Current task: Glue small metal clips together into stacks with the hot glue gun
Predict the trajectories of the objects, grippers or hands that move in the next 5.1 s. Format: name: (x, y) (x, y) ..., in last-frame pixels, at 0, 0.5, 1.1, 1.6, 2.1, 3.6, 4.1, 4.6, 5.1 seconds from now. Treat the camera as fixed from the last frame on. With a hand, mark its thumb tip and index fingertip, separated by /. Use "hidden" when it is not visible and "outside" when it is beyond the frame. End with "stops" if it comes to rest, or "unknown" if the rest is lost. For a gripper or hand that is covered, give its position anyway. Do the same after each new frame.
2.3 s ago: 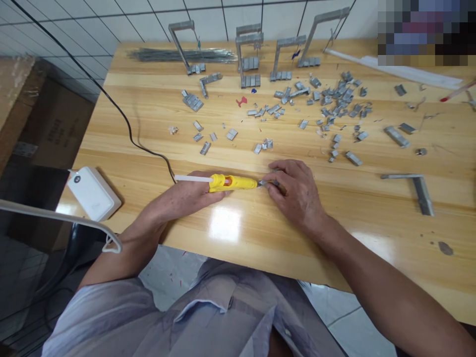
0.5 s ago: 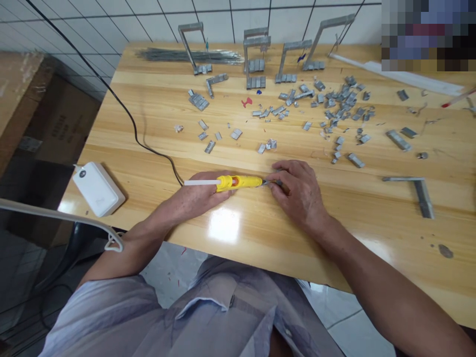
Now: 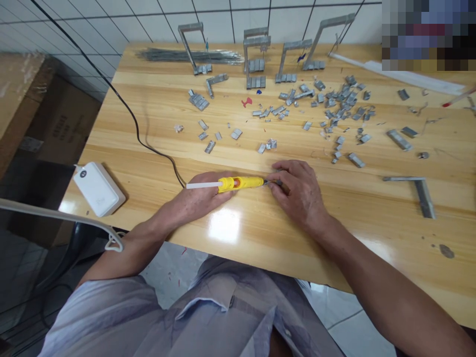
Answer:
yellow hot glue gun: (238, 183) (236, 184) (236, 182) (231, 181) hidden (233, 189) (223, 184) (219, 171) (219, 168)

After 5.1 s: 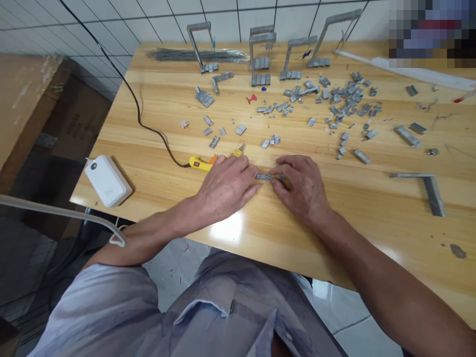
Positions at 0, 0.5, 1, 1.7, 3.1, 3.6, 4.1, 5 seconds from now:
yellow hot glue gun: (222, 162) (225, 168) (164, 100) (164, 106) stops
left hand: (257, 184)/(252, 179) (195, 171)/(209, 154) (159, 114)/(158, 102) (252, 172)/(253, 161) (263, 177)/(263, 180) stops

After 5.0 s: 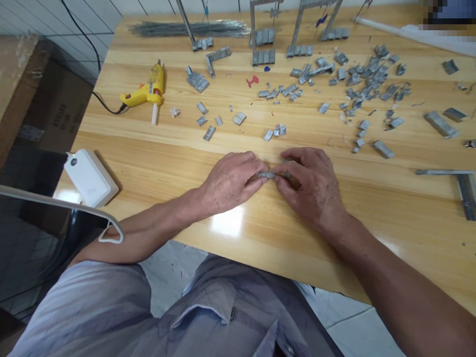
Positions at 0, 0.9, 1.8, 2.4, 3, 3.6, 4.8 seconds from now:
left hand: (263, 176)/(263, 175) (264, 177)/(262, 177) (266, 178)/(266, 177) (269, 179)/(267, 178) (269, 180)/(267, 179) (266, 180)/(269, 173) (273, 180)/(276, 177)

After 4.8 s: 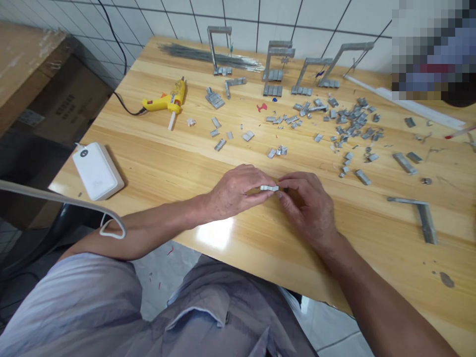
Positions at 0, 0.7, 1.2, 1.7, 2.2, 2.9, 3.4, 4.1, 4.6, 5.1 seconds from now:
left hand: (274, 192)/(277, 190) (275, 193)/(278, 190) (272, 192)/(276, 188) (274, 194)/(279, 191) (275, 193)/(278, 192) (276, 197)/(278, 196) (274, 195)/(278, 195) (269, 196)/(271, 192) (267, 196)/(267, 195) (266, 196)/(268, 196)
right hand: (278, 191)/(275, 188) (278, 192)/(275, 189) (278, 192)/(276, 188) (278, 192)/(275, 191) (282, 190)/(281, 195) (280, 195)/(281, 201) (279, 193)/(279, 199) (276, 194)/(272, 193) stops

